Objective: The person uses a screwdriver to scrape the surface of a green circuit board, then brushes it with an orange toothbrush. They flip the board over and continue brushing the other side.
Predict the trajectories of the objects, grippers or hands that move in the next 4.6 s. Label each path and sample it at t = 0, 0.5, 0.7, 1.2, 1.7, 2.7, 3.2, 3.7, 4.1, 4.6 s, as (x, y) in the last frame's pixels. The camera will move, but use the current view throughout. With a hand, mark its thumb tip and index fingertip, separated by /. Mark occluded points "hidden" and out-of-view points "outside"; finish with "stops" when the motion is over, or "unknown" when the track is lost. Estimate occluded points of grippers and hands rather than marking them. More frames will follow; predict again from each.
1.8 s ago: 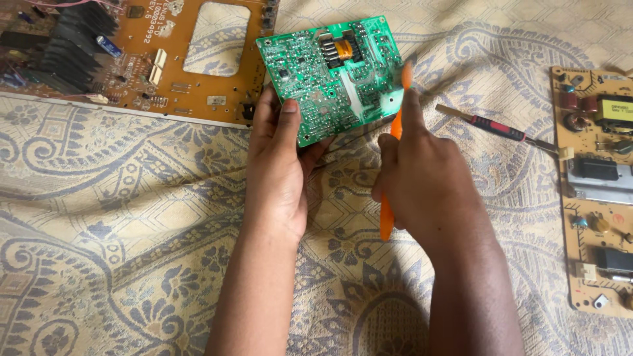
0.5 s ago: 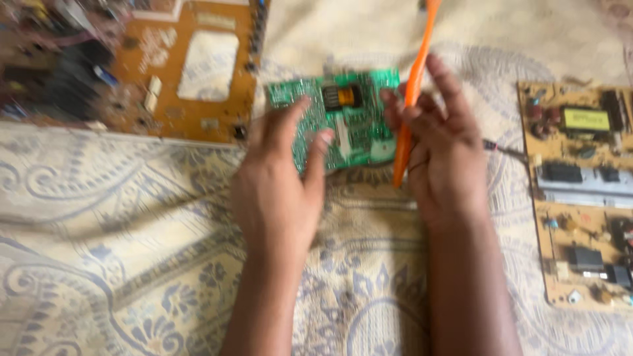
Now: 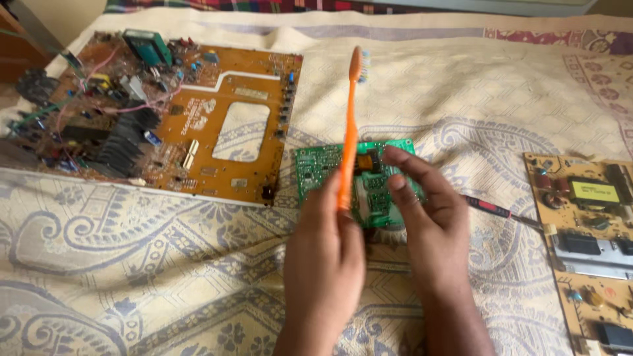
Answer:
small green and white circuit board: (360, 183) (325, 183) (317, 181) (350, 155) (339, 170) (339, 175) (338, 165) (363, 152) (366, 168) (366, 168)
orange toothbrush: (350, 138) (340, 158) (321, 135) (309, 128) (317, 177) (296, 187) (303, 183) (303, 178) (323, 178) (446, 155)
left hand: (343, 206)/(333, 161) (321, 192)/(319, 179) (299, 186)/(301, 165) (291, 183)/(293, 154) (297, 207)/(300, 187) (265, 208)/(279, 192) (281, 208)/(285, 187) (275, 210)/(283, 190) (304, 202)/(308, 177) (362, 211)/(343, 180)
right hand: (392, 177)/(393, 149) (356, 225)/(399, 142) (372, 217)/(378, 164) (444, 165)/(432, 153) (421, 170)/(445, 142) (412, 182)/(436, 145) (390, 200)/(401, 158) (418, 191)/(433, 155) (417, 177)/(416, 154) (438, 184)/(461, 141)

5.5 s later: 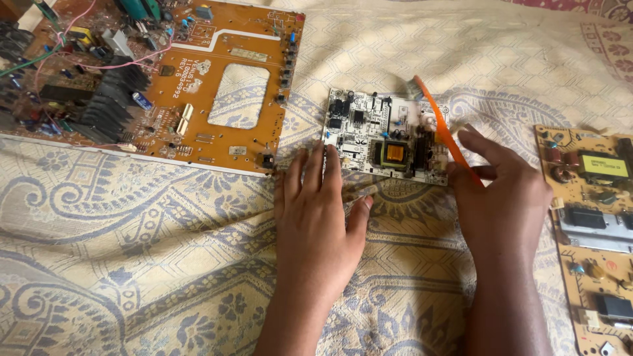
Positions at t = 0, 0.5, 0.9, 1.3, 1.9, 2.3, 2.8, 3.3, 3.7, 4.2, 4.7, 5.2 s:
orange toothbrush: (450, 140) (448, 149) (452, 151) (462, 151) (484, 150) (466, 143) (393, 163) (370, 153) (371, 151) (369, 148) (334, 156) (327, 170)
left hand: (367, 197)/(329, 150) (367, 202)/(339, 154) (365, 203)/(338, 156) (364, 208)/(335, 156) (367, 208)/(337, 152) (364, 209)/(336, 151) (363, 208)/(340, 154) (358, 206)/(340, 154) (359, 210)/(342, 156) (352, 194)/(341, 151) (319, 190)/(319, 149) (307, 194)/(311, 165)
right hand: (455, 165)/(468, 134) (464, 176)/(464, 155) (486, 165)/(477, 154) (498, 161)/(490, 155) (511, 161)/(515, 157) (475, 165)/(467, 150) (398, 207)/(401, 164) (369, 170)/(375, 129) (367, 162)/(375, 112) (371, 184)/(383, 147) (392, 182)/(376, 161) (436, 157)/(446, 129)

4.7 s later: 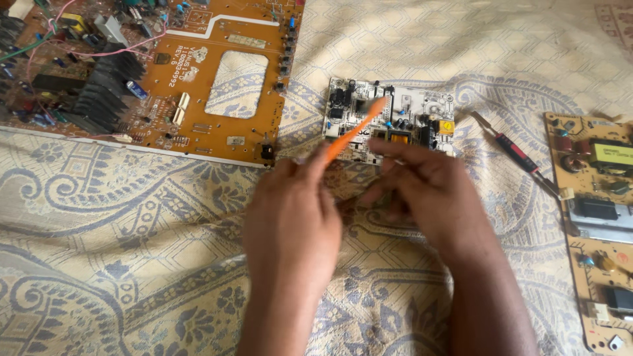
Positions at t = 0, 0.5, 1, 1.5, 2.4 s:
small green and white circuit board: (390, 124) (390, 124) (390, 124) (390, 124) (395, 149)
orange toothbrush: (336, 147) (329, 162) (321, 158) (326, 175) (331, 179)
left hand: (320, 182)/(320, 140) (309, 186)/(313, 156) (302, 182)/(308, 152) (310, 193)/(300, 178) (313, 192)/(310, 181)
right hand: (395, 174)/(379, 153) (440, 149)/(451, 119) (442, 148)/(460, 115) (401, 170)/(458, 119) (445, 168)/(472, 120)

